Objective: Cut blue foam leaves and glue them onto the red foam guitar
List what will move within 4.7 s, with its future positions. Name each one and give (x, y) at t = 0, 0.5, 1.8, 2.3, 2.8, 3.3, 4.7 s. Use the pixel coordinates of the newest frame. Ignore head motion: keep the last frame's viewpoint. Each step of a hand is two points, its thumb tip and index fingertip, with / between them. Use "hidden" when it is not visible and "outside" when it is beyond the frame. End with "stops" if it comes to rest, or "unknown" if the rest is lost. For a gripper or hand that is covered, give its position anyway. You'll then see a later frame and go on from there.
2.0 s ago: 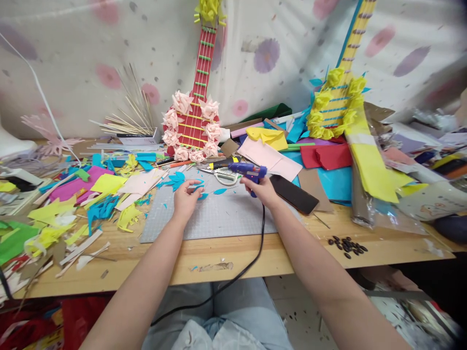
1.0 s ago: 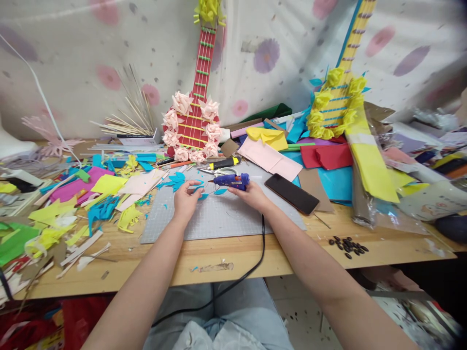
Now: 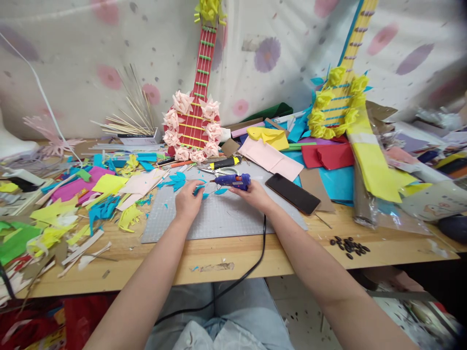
blue hot glue gun: (235, 181) (235, 181) (233, 180) (234, 180) (259, 165) (257, 171) (258, 174)
right hand: (229, 189)/(231, 185) (230, 189)/(231, 185) (228, 189)/(230, 187) (228, 189)/(229, 186) (253, 169)/(257, 171) (255, 167)/(275, 157) (213, 176)/(216, 180)

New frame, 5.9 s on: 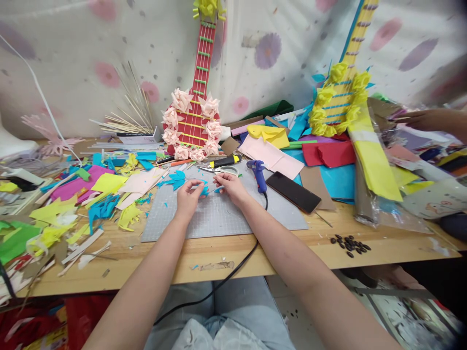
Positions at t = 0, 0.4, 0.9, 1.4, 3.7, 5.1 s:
left hand: (206, 182)/(203, 184) (209, 186)/(204, 184) (209, 186)/(203, 182) (209, 186)/(204, 183) (203, 184)/(198, 181) (198, 182)/(193, 179)
right hand: (213, 176)/(214, 179) (213, 176)/(214, 179) (213, 175)/(214, 179) (211, 178)/(214, 184) (228, 162)/(227, 175) (235, 159)/(235, 181)

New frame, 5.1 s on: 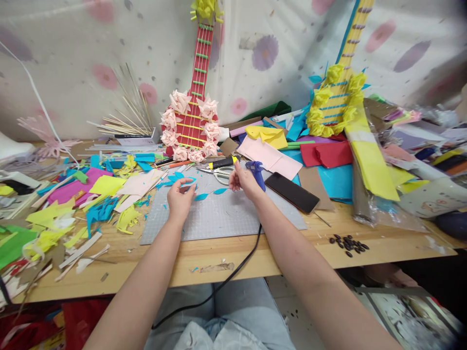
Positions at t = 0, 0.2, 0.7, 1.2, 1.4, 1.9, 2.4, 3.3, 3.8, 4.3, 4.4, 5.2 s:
blue foam leaf: (189, 184) (190, 184) (193, 185) (195, 185) (199, 185) (205, 187) (211, 186) (205, 181) (203, 181) (203, 181) (203, 181) (201, 183)
left hand: (197, 184)/(192, 181) (198, 184)/(194, 181) (201, 185)/(197, 182) (203, 186)/(199, 183) (206, 188)/(202, 184) (209, 190)/(204, 183) (184, 183)/(173, 180) (210, 189)/(196, 180) (208, 189)/(194, 181) (209, 189)/(195, 179) (209, 189)/(195, 179) (204, 186)/(191, 178)
right hand: (234, 161)/(234, 182) (224, 168)/(230, 180) (219, 168)/(225, 182) (213, 178)/(221, 175) (211, 180)/(220, 174) (211, 181)/(222, 174) (219, 175)/(235, 171) (213, 178)/(229, 174) (212, 179)/(229, 175) (213, 179)/(229, 175) (213, 179)/(229, 174) (212, 181)/(225, 175)

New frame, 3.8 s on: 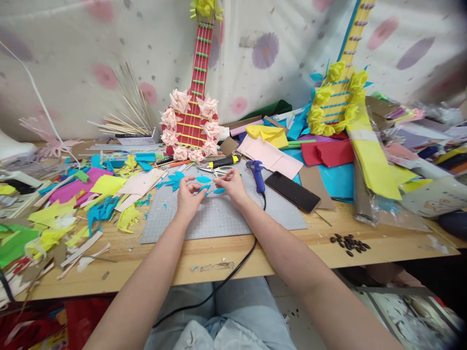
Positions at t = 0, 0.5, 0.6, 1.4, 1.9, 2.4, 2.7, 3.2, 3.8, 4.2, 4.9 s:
blue foam leaf: (204, 180) (204, 180) (204, 180) (201, 183) (200, 183) (199, 182) (201, 182) (197, 181) (175, 180) (163, 180) (170, 187)
left hand: (208, 188)/(194, 180) (209, 189)/(195, 179) (209, 188)/(195, 178) (204, 185)/(191, 178) (203, 184)/(191, 178) (203, 184)/(190, 178) (208, 186)/(195, 178) (206, 185)/(192, 179) (178, 176)/(170, 176) (163, 174)/(155, 174) (174, 186)/(162, 173)
right hand: (212, 179)/(229, 174) (213, 178)/(230, 174) (213, 178)/(229, 174) (212, 180)/(225, 175) (211, 181)/(224, 175) (211, 181)/(223, 175) (211, 180)/(224, 175) (214, 173)/(223, 175) (236, 164)/(238, 172) (233, 163)/(233, 177) (228, 168)/(230, 178)

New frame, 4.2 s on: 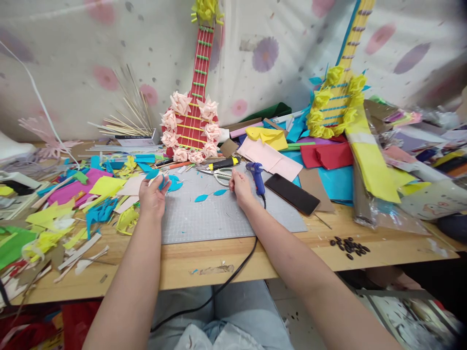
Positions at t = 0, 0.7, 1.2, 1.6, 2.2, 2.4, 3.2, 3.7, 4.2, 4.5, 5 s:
blue foam leaf: (163, 183) (169, 189) (174, 194) (174, 194) (174, 194) (174, 194) (174, 194) (174, 194) (174, 194) (174, 194) hidden
blue foam leaf: (201, 198) (201, 198) (202, 197) (202, 197) (202, 198) (201, 190) (197, 188) (198, 192) (196, 187) stops
blue foam leaf: (220, 193) (220, 193) (220, 193) (218, 191) (204, 183) (217, 183) (199, 181) (194, 185) stops
left hand: (163, 176)/(155, 176) (174, 187)/(162, 175) (204, 197)/(201, 179) (201, 198)/(201, 188) (208, 198)/(204, 198) (205, 191)/(202, 189) (204, 187)/(196, 190) (204, 186)/(200, 188) (207, 189)/(202, 190) (207, 189)/(201, 190) (203, 187)/(198, 187)
right hand: (233, 165)/(233, 180) (228, 170)/(229, 180) (229, 193)/(228, 190) (228, 191)/(228, 192) (216, 188)/(216, 185) (219, 182)/(221, 180) (209, 187)/(213, 186) (207, 189)/(212, 188) (207, 190)/(211, 188) (207, 190)/(211, 188) (208, 186)/(213, 182)

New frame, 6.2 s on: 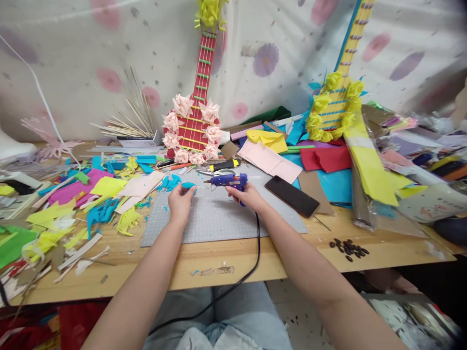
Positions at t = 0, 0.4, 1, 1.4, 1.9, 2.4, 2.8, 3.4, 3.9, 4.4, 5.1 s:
blue hot glue gun: (231, 181) (226, 184) (225, 184) (225, 184) (225, 184) (231, 181) (258, 168) (258, 172) (257, 176) stops
blue foam leaf: (188, 186) (188, 185) (189, 185) (189, 185) (188, 185) (188, 185) (189, 185) (191, 185) (196, 186) stops
blue foam leaf: (188, 185) (188, 184) (189, 184) (189, 184) (188, 184) (188, 184) (189, 184) (191, 184) (196, 185) stops
left hand: (196, 186)/(192, 188) (196, 186)/(193, 188) (197, 186)/(193, 187) (197, 186)/(193, 187) (196, 185)/(193, 187) (197, 185)/(193, 187) (198, 186)/(193, 187) (201, 186)/(195, 187) (207, 188)/(201, 187) stops
right hand: (225, 187)/(230, 194) (221, 191)/(224, 193) (220, 192)/(222, 190) (220, 192)/(221, 190) (221, 192)/(221, 190) (224, 186)/(227, 192) (250, 171)/(252, 176) (238, 173)/(237, 172) (217, 192)/(216, 195) stops

